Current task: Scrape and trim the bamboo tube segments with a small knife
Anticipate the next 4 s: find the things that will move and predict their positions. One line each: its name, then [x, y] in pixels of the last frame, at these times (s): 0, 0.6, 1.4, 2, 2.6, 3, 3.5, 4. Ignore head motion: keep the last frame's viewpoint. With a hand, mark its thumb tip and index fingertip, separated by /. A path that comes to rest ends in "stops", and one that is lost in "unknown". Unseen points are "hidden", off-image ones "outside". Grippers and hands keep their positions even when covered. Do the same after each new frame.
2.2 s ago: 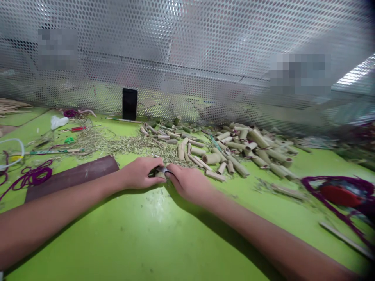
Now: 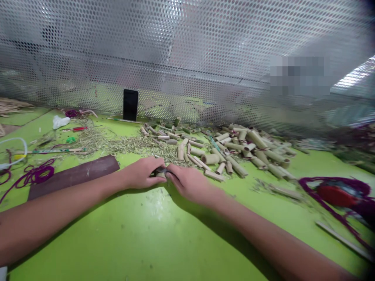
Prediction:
small red and black utility knife: [173, 175] [175, 175] [175, 173] [178, 175] [180, 172] [173, 174] [172, 177] [176, 178]
left hand: [168, 180]/[162, 173] [167, 181]/[168, 169] [165, 183]/[172, 166] [165, 186]/[173, 167] [166, 184]/[171, 163] [166, 182]/[163, 172] [168, 182]/[161, 177] [168, 182]/[164, 177]

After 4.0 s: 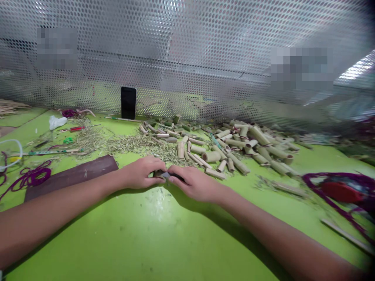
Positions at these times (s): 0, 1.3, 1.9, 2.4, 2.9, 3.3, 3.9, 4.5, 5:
small red and black utility knife: [176, 176] [180, 170] [172, 172] [173, 177] [172, 173] [174, 174] [180, 171] [175, 171] [183, 169]
left hand: [168, 181]/[164, 176] [163, 181]/[169, 168] [164, 181]/[165, 170] [167, 181]/[162, 177] [165, 181]/[163, 171] [167, 181]/[162, 175] [165, 182]/[170, 164] stops
right hand: [167, 177]/[166, 180] [168, 171]/[168, 175] [167, 173]/[170, 177] [169, 177]/[169, 180] [167, 172]/[170, 178] [168, 175]/[168, 179] [169, 174]/[169, 175] [166, 175]/[164, 179] [169, 168]/[170, 174]

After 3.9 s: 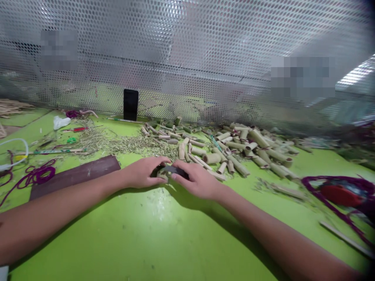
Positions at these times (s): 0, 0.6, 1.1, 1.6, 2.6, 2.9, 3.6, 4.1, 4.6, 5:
small red and black utility knife: [180, 173] [176, 172] [183, 170] [180, 172] [174, 172] [172, 173] [174, 178] [171, 175] [175, 179] [177, 177]
left hand: [166, 182]/[171, 165] [166, 182]/[173, 167] [163, 182]/[171, 167] [165, 182]/[172, 166] [166, 183]/[172, 161] [166, 182]/[167, 169] [166, 182]/[166, 175] [168, 182]/[162, 175] [167, 183]/[167, 176] [166, 183]/[171, 165]
right hand: [170, 175]/[170, 176] [167, 176]/[165, 179] [170, 169]/[171, 175] [172, 174]/[168, 172] [171, 172]/[173, 177] [168, 174]/[171, 177] [169, 180]/[171, 184] [168, 176]/[169, 179] [169, 179]/[169, 184] [168, 179]/[163, 179]

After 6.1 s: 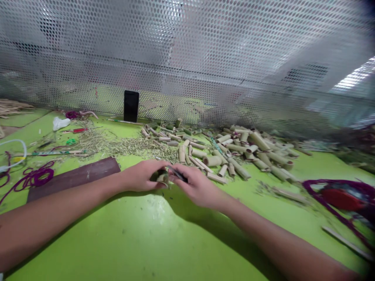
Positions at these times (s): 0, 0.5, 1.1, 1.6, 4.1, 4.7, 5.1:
small red and black utility knife: [180, 176] [176, 179] [186, 169] [177, 181] [193, 176] [183, 169] [185, 171]
right hand: [171, 177]/[169, 182] [171, 180]/[166, 184] [173, 167]/[177, 175] [171, 182]/[165, 182] unknown

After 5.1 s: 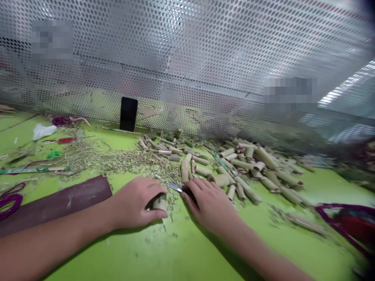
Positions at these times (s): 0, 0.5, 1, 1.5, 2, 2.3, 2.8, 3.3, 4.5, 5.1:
small red and black utility knife: [187, 192] [189, 190] [178, 200] [175, 202] [177, 204] [180, 207] [181, 206] [178, 204] [188, 207] [183, 204]
left hand: [168, 216]/[167, 196] [167, 217]/[167, 198] [166, 216]/[166, 198] [169, 218]/[168, 199] [171, 218]/[167, 200] [169, 218]/[168, 202] [169, 218]/[172, 195] [170, 218]/[177, 195] [171, 223]/[178, 189] [171, 223]/[178, 188]
right hand: [182, 191]/[183, 191] [185, 190]/[185, 190] [178, 200]/[176, 205] [173, 204]/[175, 209] [173, 206]/[175, 212] [173, 207]/[175, 212] [175, 207]/[177, 214] [174, 202]/[173, 206] [176, 207]/[173, 206] [172, 207]/[174, 212]

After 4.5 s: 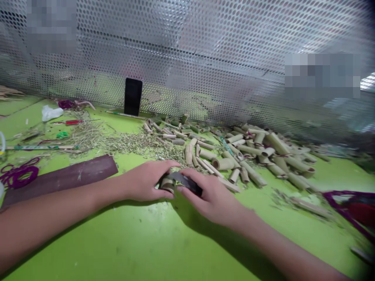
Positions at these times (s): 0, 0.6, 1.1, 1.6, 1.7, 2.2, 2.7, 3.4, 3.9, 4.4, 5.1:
short bamboo tube segment: [168, 185] [166, 185] [169, 181] [165, 175] [166, 176] [165, 178] [165, 182] [164, 182] stops
small red and black utility knife: [191, 185] [186, 182] [189, 183] [201, 169] [201, 169] [196, 172] [180, 180] [179, 180] [184, 181] [178, 181] [182, 187]
left hand: [174, 198]/[182, 169] [173, 198]/[182, 169] [176, 195]/[181, 166] [175, 187]/[176, 157] [175, 188]/[176, 158] [175, 189]/[177, 162] [171, 193]/[178, 171] [176, 193]/[170, 178] [177, 197]/[173, 180] [173, 196]/[170, 178] [174, 199]/[170, 184]
right hand: [179, 185]/[176, 184] [175, 185]/[177, 189] [178, 183]/[177, 189] [188, 166]/[189, 174] [188, 165]/[190, 173] [186, 170]/[186, 173] [177, 181]/[177, 185] [175, 181]/[176, 186] [176, 183]/[174, 186] [173, 181]/[173, 187] [176, 188]/[179, 193]

